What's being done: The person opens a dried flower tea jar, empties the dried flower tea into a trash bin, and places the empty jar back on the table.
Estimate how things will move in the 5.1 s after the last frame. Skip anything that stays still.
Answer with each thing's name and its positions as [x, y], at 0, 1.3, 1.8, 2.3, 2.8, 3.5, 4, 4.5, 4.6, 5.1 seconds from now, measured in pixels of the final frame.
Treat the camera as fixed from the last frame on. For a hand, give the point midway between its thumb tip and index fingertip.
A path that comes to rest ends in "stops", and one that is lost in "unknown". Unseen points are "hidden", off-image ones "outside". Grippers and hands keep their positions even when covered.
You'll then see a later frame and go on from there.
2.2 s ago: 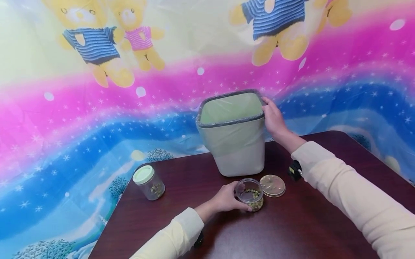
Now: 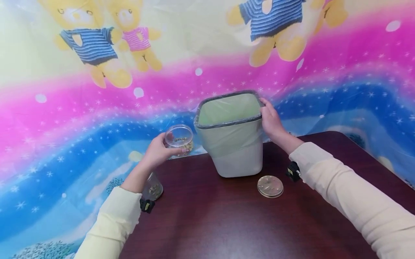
short clear plastic jar: [180, 140] [193, 100] [206, 101] [210, 101] [212, 101] [212, 99] [213, 99] [211, 97] stops
left hand: [181, 143] [193, 102] [203, 98] [210, 94] [212, 95] [214, 95] [219, 96] stops

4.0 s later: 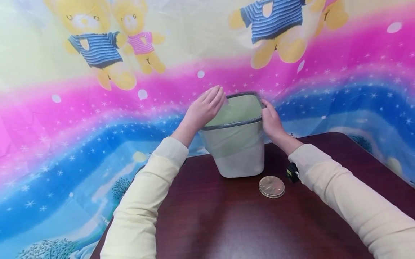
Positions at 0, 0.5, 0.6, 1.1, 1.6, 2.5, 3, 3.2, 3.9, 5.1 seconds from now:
short clear plastic jar: [215, 101] [213, 98] [212, 98] [212, 98] [211, 98] [198, 95] [184, 101] [180, 104] [184, 125] [205, 167]
left hand: [220, 98] [222, 99] [223, 99] [222, 100] [220, 99] [195, 92] [187, 102] [183, 105] [184, 126] [206, 168]

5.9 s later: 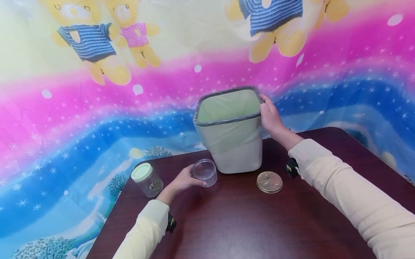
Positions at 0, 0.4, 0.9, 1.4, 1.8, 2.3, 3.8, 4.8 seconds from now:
left hand: [206, 174] [207, 174] [209, 175] [209, 176] [209, 177] [202, 168] [135, 154] [144, 173]

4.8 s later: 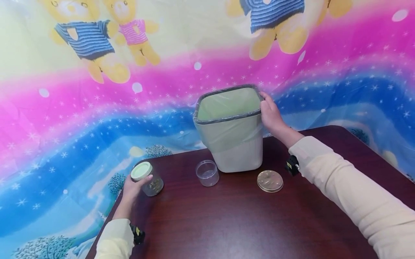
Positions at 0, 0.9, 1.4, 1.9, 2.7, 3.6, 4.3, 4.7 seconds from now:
tall clear jar of dried flower tea: [149, 181] [149, 181] [150, 181] [152, 182] [161, 186] [186, 192] [215, 199] [225, 198]
pale green screw lid: [141, 170] [142, 171] [142, 171] [144, 172] [154, 176] [180, 180] [211, 185] [221, 183]
left hand: [144, 172] [146, 174] [147, 175] [148, 176] [160, 180] [187, 185] [217, 191] [227, 189]

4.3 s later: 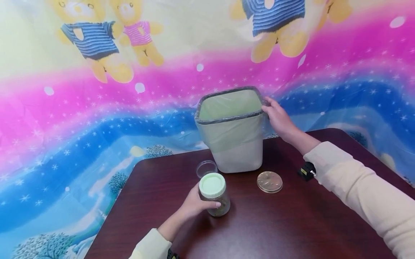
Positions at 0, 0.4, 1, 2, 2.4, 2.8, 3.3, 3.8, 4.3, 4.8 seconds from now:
tall clear jar of dried flower tea: [216, 199] [225, 197] [231, 196] [235, 194] stops
pale green screw lid: [212, 185] [222, 183] [228, 182] [232, 180] stops
left hand: [217, 190] [227, 189] [234, 188] [239, 187] stops
right hand: [266, 99] [268, 103] [269, 117] [248, 162] [241, 177] [236, 181] stops

